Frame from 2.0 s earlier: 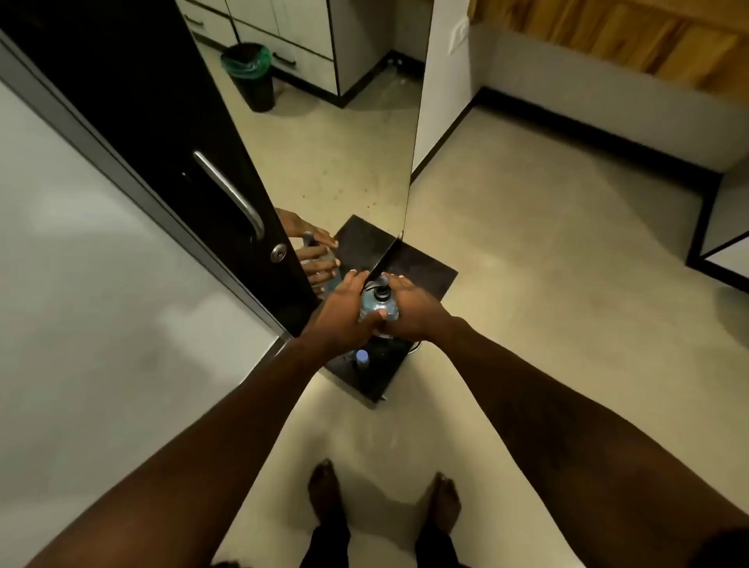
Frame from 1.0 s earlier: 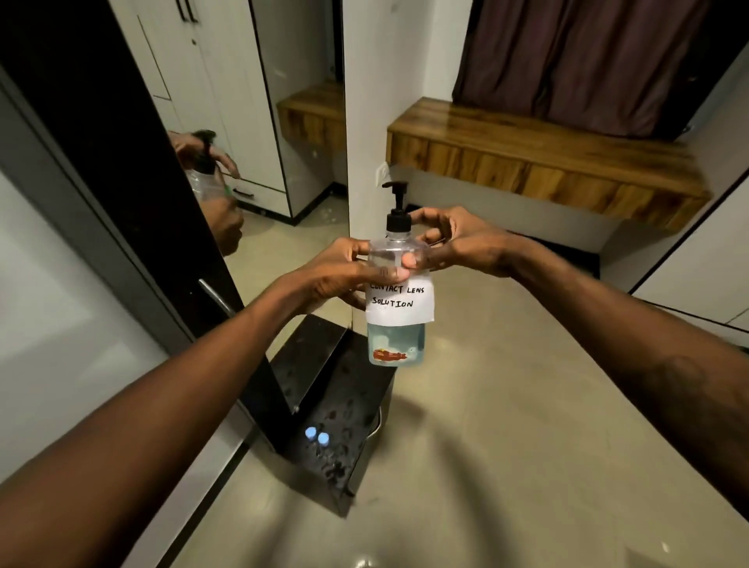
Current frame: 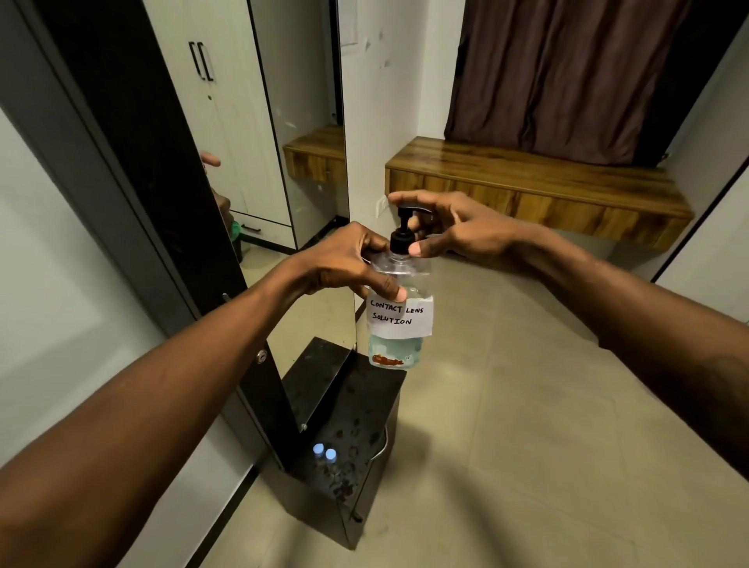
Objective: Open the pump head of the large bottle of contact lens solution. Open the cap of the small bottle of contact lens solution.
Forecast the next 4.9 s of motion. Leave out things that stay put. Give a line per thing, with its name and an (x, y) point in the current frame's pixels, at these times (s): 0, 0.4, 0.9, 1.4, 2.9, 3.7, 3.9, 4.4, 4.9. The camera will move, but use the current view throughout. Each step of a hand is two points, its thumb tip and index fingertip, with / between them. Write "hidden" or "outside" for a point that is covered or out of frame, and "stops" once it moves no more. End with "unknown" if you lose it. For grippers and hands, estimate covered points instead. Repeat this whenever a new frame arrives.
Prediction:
large clear labeled solution bottle: (398, 312) (394, 308) (390, 315) (380, 319) (347, 392) (341, 395) (335, 397) stops
black pump head with dip tube: (403, 233) (400, 236) (402, 233) (385, 241) (365, 401) (356, 403) (344, 402) stops
small clear vial: (320, 459) (320, 459) (320, 459) (320, 459) (320, 459) (320, 459) (320, 459) (312, 455) (305, 440)
small blue cap: (318, 449) (318, 449) (318, 449) (318, 449) (318, 449) (318, 449) (318, 449) (318, 447) (315, 426)
left hand: (397, 293)/(400, 273) (391, 298)/(395, 270) (386, 305)/(391, 280) (376, 311)/(375, 287) (339, 404)/(345, 374) (332, 400)/(343, 364) (328, 399)/(336, 354) (300, 459)/(302, 439) (307, 446)/(303, 429)
right hand: (409, 252)/(391, 211) (399, 266)/(374, 206) (372, 262)/(378, 199) (364, 267)/(376, 241) (364, 408)/(370, 415) (356, 422)/(370, 421) (361, 423)/(370, 419) (306, 449)/(309, 440) (307, 420)/(307, 419)

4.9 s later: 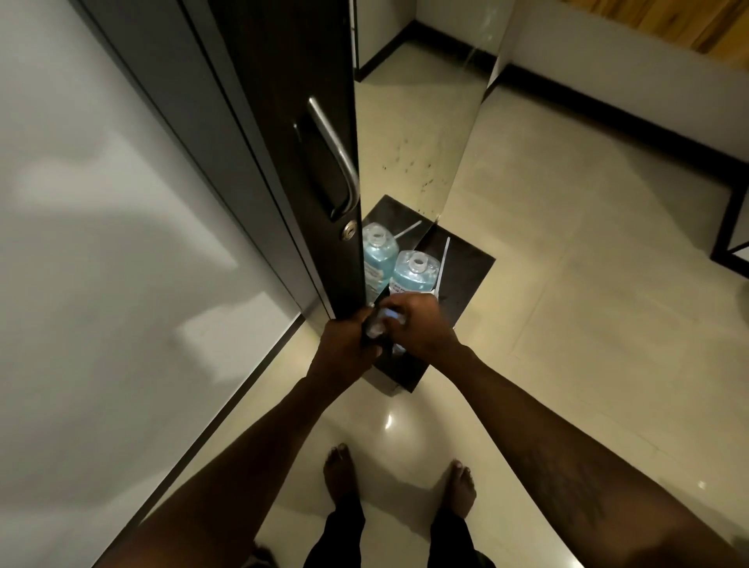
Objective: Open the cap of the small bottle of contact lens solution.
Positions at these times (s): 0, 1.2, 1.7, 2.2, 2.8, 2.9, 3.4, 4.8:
small clear vial: (377, 328) (450, 251) (406, 271) (373, 319) (371, 338) (371, 340) (379, 332) (379, 332)
small clear vial: (400, 353) (400, 353) (400, 353) (400, 353) (400, 353) (400, 353) (400, 353) (485, 266)
small blue cap: (391, 315) (488, 219) (436, 240) (409, 282) (394, 327) (393, 328) (395, 326) hidden
small blue cap: (401, 344) (401, 344) (401, 344) (401, 344) (401, 344) (401, 344) (401, 344) (517, 247)
left hand: (382, 340)/(379, 319) (471, 252)/(464, 223) (426, 271)/(416, 246) (383, 317)/(374, 310) (376, 342)/(370, 334) (376, 343)/(370, 336) (374, 355)/(368, 343) (514, 277)/(490, 236)
right hand: (386, 312)/(385, 308) (475, 229)/(471, 197) (415, 252)/(411, 242) (419, 293)/(405, 290) (400, 323)/(394, 323) (399, 323)/(392, 323) (407, 328)/(400, 324) (525, 222)/(547, 263)

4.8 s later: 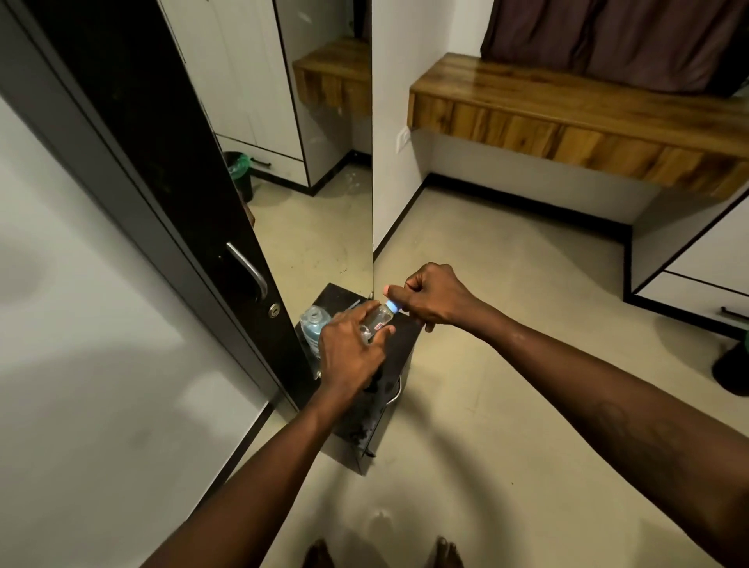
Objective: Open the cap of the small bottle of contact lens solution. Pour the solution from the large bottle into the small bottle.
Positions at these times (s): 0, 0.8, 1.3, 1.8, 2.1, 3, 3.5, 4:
small clear vial: (376, 322) (387, 327) (365, 340) (342, 383) (348, 410) stops
small blue cap: (392, 306) (405, 307) (382, 309) (369, 335) (367, 383) (359, 404) stops
left hand: (392, 326)/(374, 301) (396, 329)/(396, 312) (377, 341)/(372, 322) (358, 381)/(345, 366) (359, 414)/(349, 409) (328, 403)/(323, 399) (340, 343)/(330, 328) (335, 342)/(327, 337)
right hand: (388, 288)/(412, 313) (407, 318)/(390, 303) (367, 315)/(370, 305) (375, 347)/(364, 335) (370, 385)/(373, 387) (367, 389)/(365, 385) (340, 360)/(352, 318) (340, 360)/(347, 330)

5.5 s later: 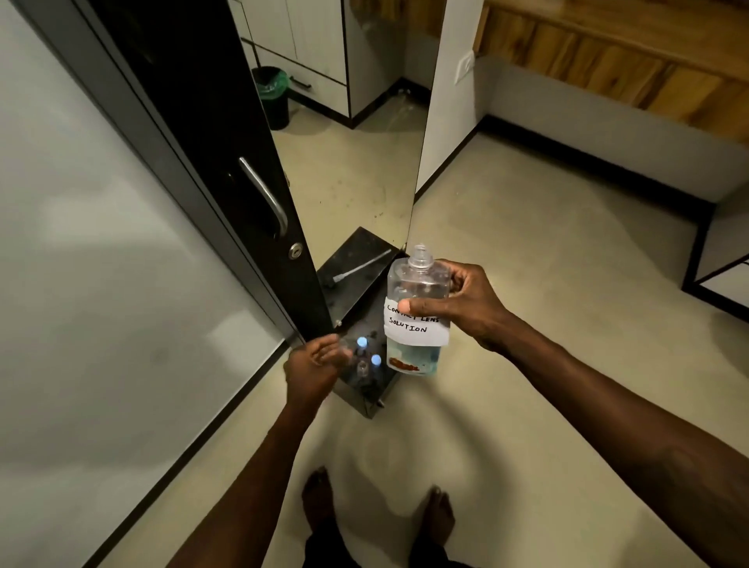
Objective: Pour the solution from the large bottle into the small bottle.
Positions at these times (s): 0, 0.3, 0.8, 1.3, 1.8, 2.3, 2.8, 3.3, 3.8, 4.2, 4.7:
large clear labeled solution bottle: (417, 316) (430, 324) (435, 317) (465, 280) (522, 213) (535, 213) (567, 206) stops
small clear vial: (337, 350) (336, 347) (337, 344) (350, 292) (434, 236) (433, 241) (438, 245) (443, 253) stops
left hand: (351, 355)/(338, 337) (347, 350)/(336, 348) (347, 348)/(342, 352) (370, 294)/(359, 278) (458, 240)/(436, 194) (457, 245)/(434, 201) (463, 249)/(443, 206) (467, 256)/(448, 213) (466, 263)/(448, 219) stops
right hand: (408, 310)/(409, 275) (421, 319)/(423, 287) (425, 313)/(430, 280) (443, 278)/(470, 215) (506, 246)/(521, 149) (526, 247)/(524, 146) (538, 245)/(528, 140) (545, 251)/(526, 147) (539, 248)/(518, 145) stops

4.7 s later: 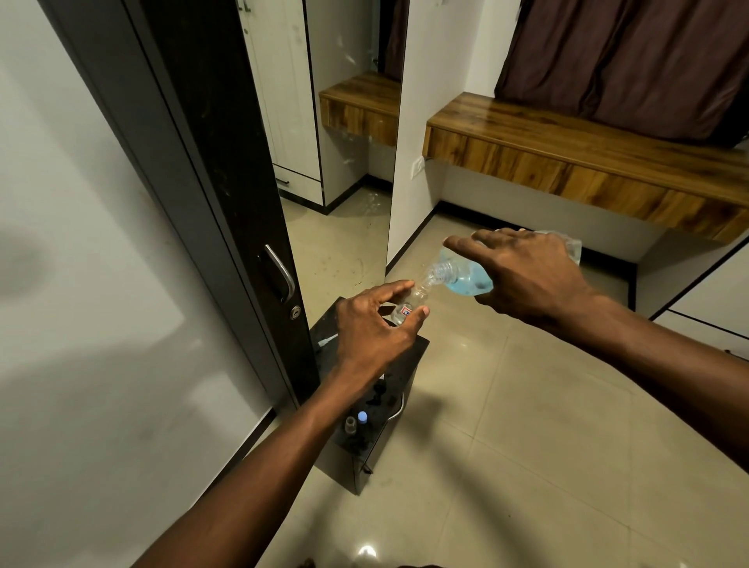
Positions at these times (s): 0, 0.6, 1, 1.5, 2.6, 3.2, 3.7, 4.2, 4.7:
large clear labeled solution bottle: (489, 267) (489, 268) (489, 268) (486, 272) (413, 347) (413, 368) (415, 381) (422, 375) (449, 341)
small clear vial: (410, 303) (409, 305) (409, 306) (408, 308) (324, 411) (333, 410) stops
small clear vial: (350, 425) (350, 425) (350, 425) (350, 425) (350, 425) (350, 425) (348, 424) (347, 427) (397, 362)
left hand: (424, 307)/(407, 279) (424, 308)/(407, 281) (424, 309)/(407, 283) (422, 310)/(405, 284) (331, 411)/(327, 414) (330, 426)/(328, 417) (357, 422)/(347, 419) (356, 418)/(351, 421) (410, 362)/(399, 342)
right hand: (473, 294)/(447, 230) (474, 294)/(449, 231) (473, 294)/(448, 230) (471, 297)/(446, 236) (394, 355)/(416, 314) (395, 376)/(414, 334) (397, 389)/(415, 345) (404, 384)/(423, 339) (448, 364)/(438, 310)

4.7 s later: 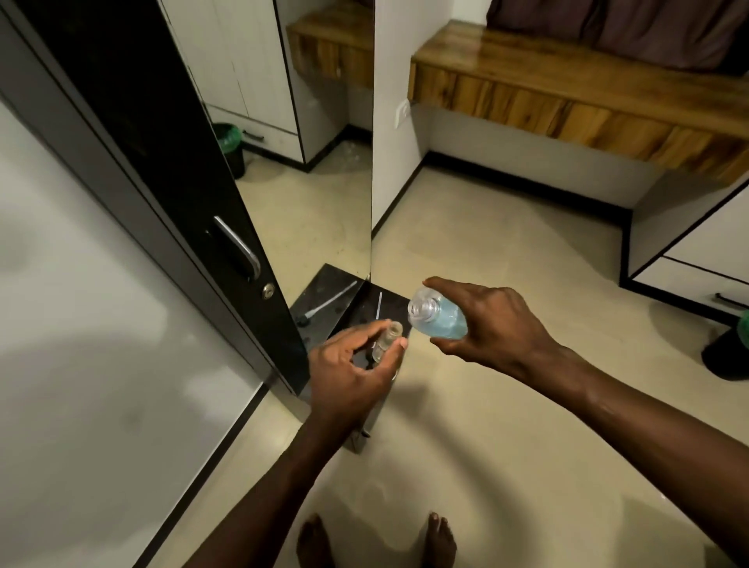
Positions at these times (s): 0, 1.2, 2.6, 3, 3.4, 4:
large clear labeled solution bottle: (442, 315) (487, 260) (488, 260) stops
small clear vial: (386, 341) (405, 305) (409, 310) (410, 312) stops
left hand: (400, 342)/(387, 320) (424, 300)/(406, 278) (427, 303)/(410, 283) (427, 307)/(410, 286) stops
right hand: (442, 340)/(429, 281) (490, 302)/(452, 237) (488, 278)/(449, 235) stops

